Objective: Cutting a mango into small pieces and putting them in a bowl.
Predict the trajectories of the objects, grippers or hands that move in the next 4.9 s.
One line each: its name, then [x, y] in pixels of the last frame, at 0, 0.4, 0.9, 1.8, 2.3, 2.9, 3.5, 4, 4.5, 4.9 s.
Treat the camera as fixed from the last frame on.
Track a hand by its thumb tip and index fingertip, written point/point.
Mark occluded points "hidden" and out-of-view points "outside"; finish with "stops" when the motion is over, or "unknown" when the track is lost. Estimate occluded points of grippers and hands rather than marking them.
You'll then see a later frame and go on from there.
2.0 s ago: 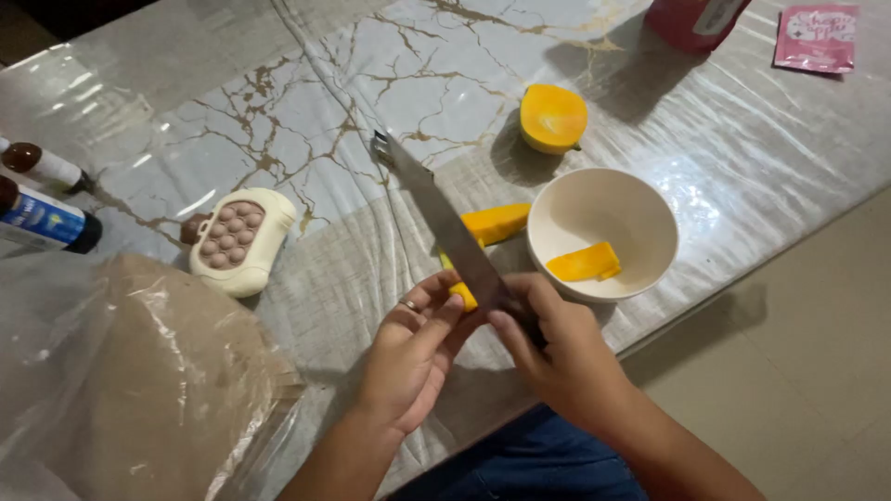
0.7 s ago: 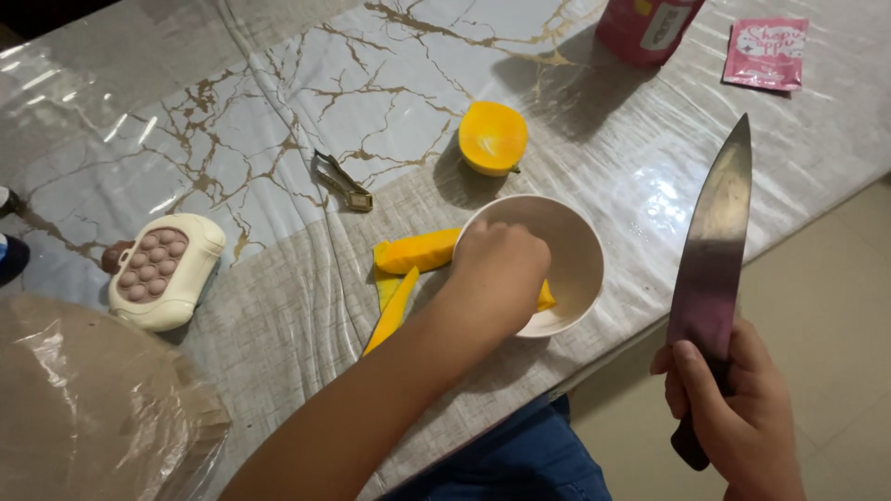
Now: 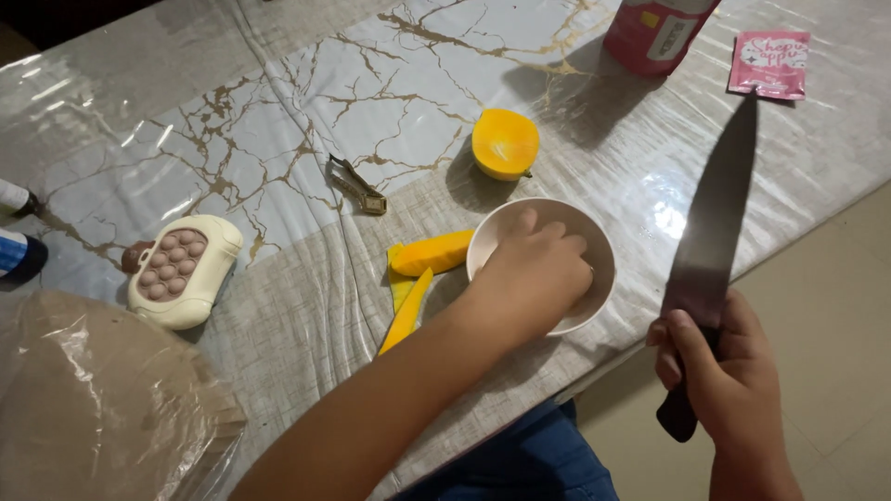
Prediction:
large kitchen knife with black handle: [710, 250] [718, 267] [721, 268] [701, 283] [704, 283] [701, 272] [718, 286] [723, 290] [724, 292] [655, 302]
thick peeled mango slice: [530, 293] [530, 293] [530, 293] [530, 293] [530, 293] [530, 293] [543, 289] [552, 287] [566, 269] [522, 254]
small mango chunk: hidden hidden [569, 258] [568, 310] hidden hidden hidden hidden hidden hidden
left hand: [559, 291]/[565, 294] [547, 280]/[567, 267] [562, 283]/[570, 256] [553, 333]/[572, 287] [579, 432]/[596, 400] [623, 434]/[642, 376] [533, 274]/[539, 267] [527, 297]/[527, 281] [559, 291]/[561, 261] [533, 272]/[539, 241]
right hand: [681, 314]/[679, 302] [690, 325]/[684, 311] [692, 328]/[688, 309] [679, 337]/[675, 317] [684, 332]/[678, 321] [680, 328]/[676, 312] [689, 333]/[688, 322] [696, 333]/[694, 320] [693, 340]/[696, 318] [658, 370]/[663, 324]

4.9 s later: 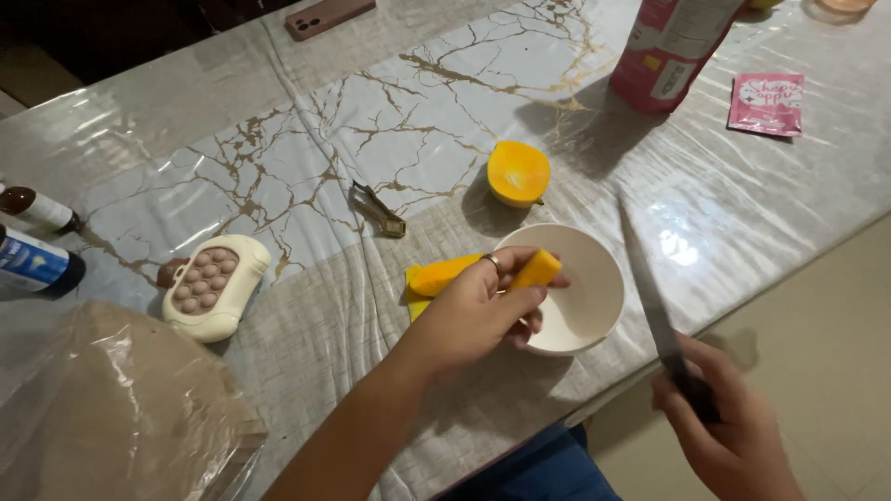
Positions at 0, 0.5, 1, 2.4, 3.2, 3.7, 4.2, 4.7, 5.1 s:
large kitchen knife with black handle: [661, 323] [557, 324] [559, 331] [565, 342] [567, 333] [565, 327] [566, 330] [561, 321] [556, 318]
thick peeled mango slice: [533, 274] [515, 282] [520, 281] [507, 289] [514, 288] stops
left hand: [543, 291]/[550, 262] [500, 261]/[531, 247] [492, 256]/[537, 253] [485, 257]/[527, 263] [490, 258]/[530, 266] [497, 263]/[535, 271] [495, 259]/[534, 267] [497, 262]/[536, 271] [500, 265]/[536, 271]
right hand: [666, 389]/[669, 344] [594, 402]/[578, 354] [594, 402]/[580, 354] [604, 406]/[582, 358] [612, 405]/[597, 362] [609, 403]/[590, 355] [610, 407]/[590, 358] [598, 394]/[577, 344] [593, 385]/[574, 336]

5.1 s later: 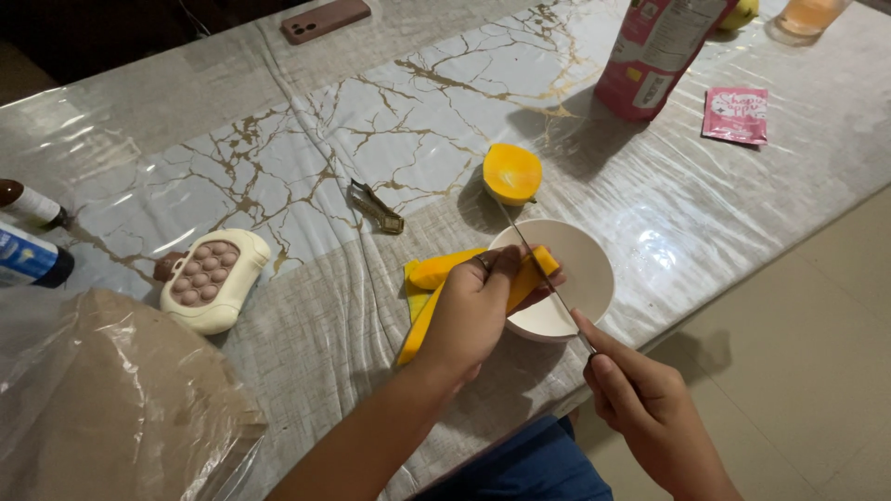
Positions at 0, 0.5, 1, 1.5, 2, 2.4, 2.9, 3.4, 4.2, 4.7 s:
large kitchen knife with black handle: [561, 302] [558, 295] [554, 278] [570, 281] [580, 293] [581, 281] [611, 286] [552, 295] [557, 299] [560, 304]
thick peeled mango slice: [529, 274] [533, 278] [526, 264] [530, 256] [532, 261] [527, 272] [514, 269] [526, 265] [524, 263] [520, 258]
left hand: [511, 249]/[544, 256] [514, 258]/[548, 259] [505, 244]/[540, 247] [530, 257]/[545, 244] [531, 261]/[547, 247] [539, 265]/[555, 248] [533, 270]/[532, 247] [476, 231]/[535, 231] [476, 230]/[536, 231] [477, 233]/[535, 221]
right hand: [598, 363]/[578, 319] [595, 354]/[577, 312] [590, 321]/[566, 290] [606, 314]/[579, 290] [621, 319]/[593, 303] [624, 298]/[586, 300] [656, 310]/[623, 299] [586, 343]/[560, 309] [589, 347]/[569, 307] [591, 352]/[571, 310]

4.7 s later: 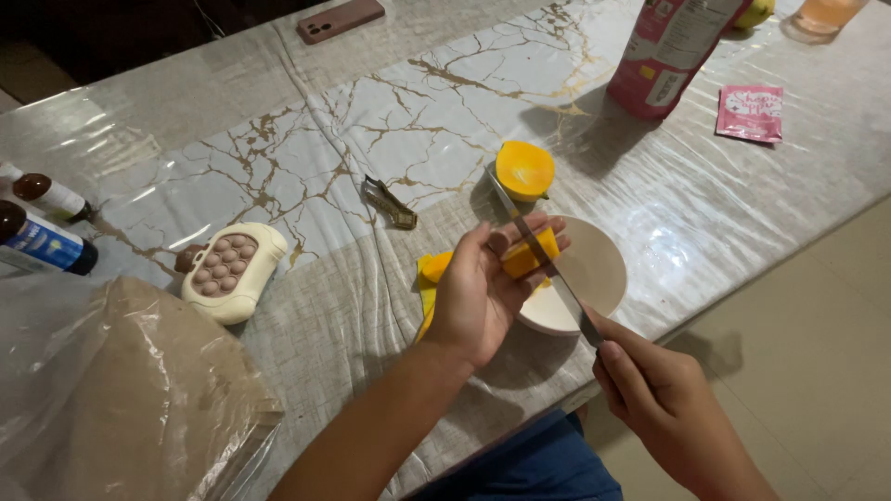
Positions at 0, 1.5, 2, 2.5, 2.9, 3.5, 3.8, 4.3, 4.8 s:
large kitchen knife with black handle: [569, 299] [563, 287] [561, 279] [564, 277] [564, 281] [564, 284] [555, 276] stops
thick peeled mango slice: [529, 253] [523, 237] [529, 239] [543, 244] [554, 251] [550, 237] [547, 239] [546, 229] [540, 230]
left hand: [486, 228]/[544, 217] [505, 249]/[524, 209] [509, 255]/[511, 203] [522, 262]/[523, 200] [533, 263]/[534, 205] [526, 248]/[545, 210] [524, 247]/[540, 210] stops
right hand: [601, 347]/[580, 306] [594, 337]/[576, 297] [602, 334]/[577, 299] [593, 327]/[577, 286] [594, 332]/[588, 298] [594, 334]/[585, 307] [588, 328]/[580, 305] [583, 326]/[578, 297] [579, 326]/[575, 297]

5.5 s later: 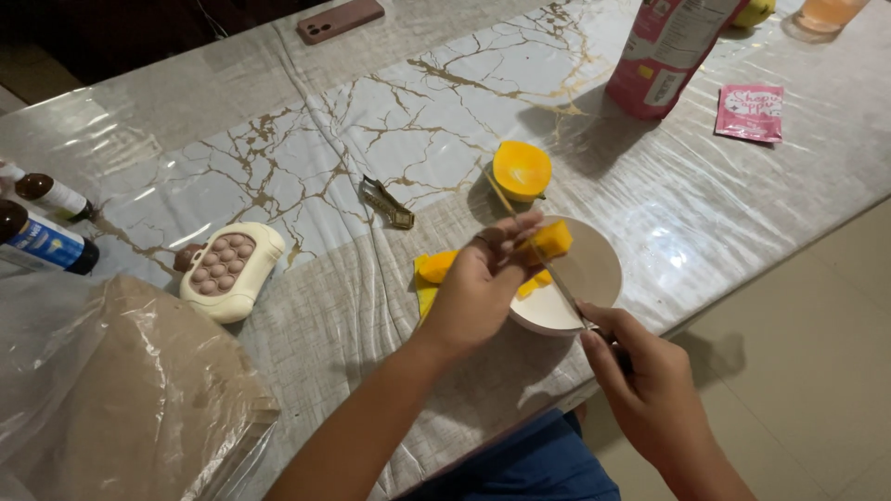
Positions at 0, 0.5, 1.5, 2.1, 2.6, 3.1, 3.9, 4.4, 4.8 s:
thick peeled mango slice: [546, 244] [560, 252] [562, 258] [550, 269] [524, 242] [550, 248] [552, 248] [545, 242] [546, 254]
left hand: [525, 263]/[536, 216] [537, 268]/[549, 226] [541, 275]/[546, 225] [535, 269]/[558, 237] [527, 260]/[526, 212] [537, 280]/[555, 223] [521, 276]/[547, 233] [527, 256]/[546, 234] [507, 244]/[544, 234]
right hand: [585, 335]/[582, 311] [582, 324]/[579, 296] [590, 324]/[585, 299] [574, 304]/[564, 275] [580, 323]/[562, 301] [591, 321]/[576, 299] [580, 318]/[568, 306] [592, 334]/[578, 315] [616, 342]/[593, 332]

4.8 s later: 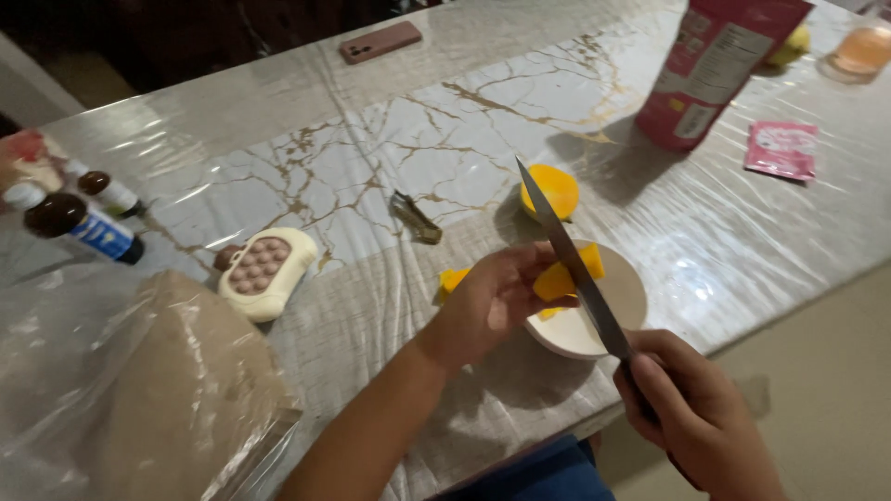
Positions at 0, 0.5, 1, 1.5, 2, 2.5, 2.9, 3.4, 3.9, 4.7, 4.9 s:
large kitchen knife with black handle: [592, 299] [523, 324] [493, 373] [495, 378] [624, 332] [747, 324] [699, 309] [677, 328] [512, 327] [482, 316] [498, 311]
thick peeled mango slice: [568, 273] [503, 291] [476, 339] [482, 352] [451, 322] [587, 311] stops
long thin mango slice: [457, 333] [457, 333] [457, 333] [457, 333] [457, 333] [457, 333] [457, 333] [451, 328] [457, 380] [438, 346] [450, 335]
left hand: [532, 260]/[570, 252] [436, 233]/[557, 229] [408, 302]/[514, 295] [426, 317]/[503, 293] [453, 301]/[474, 299] [624, 288]/[612, 257] [451, 353]/[437, 316] [438, 350]/[425, 324] [416, 402]/[431, 368] [393, 345]/[409, 325] [398, 314]/[426, 310]
right hand: [639, 362]/[615, 352] [569, 378]/[551, 378] [535, 417]/[538, 437] [538, 414]/[541, 439] [675, 406]/[641, 384] [762, 385]/[737, 359] [699, 371]/[689, 359] [664, 391]/[666, 372] [486, 393]/[517, 341] [479, 376]/[477, 351] [484, 380]/[481, 346]

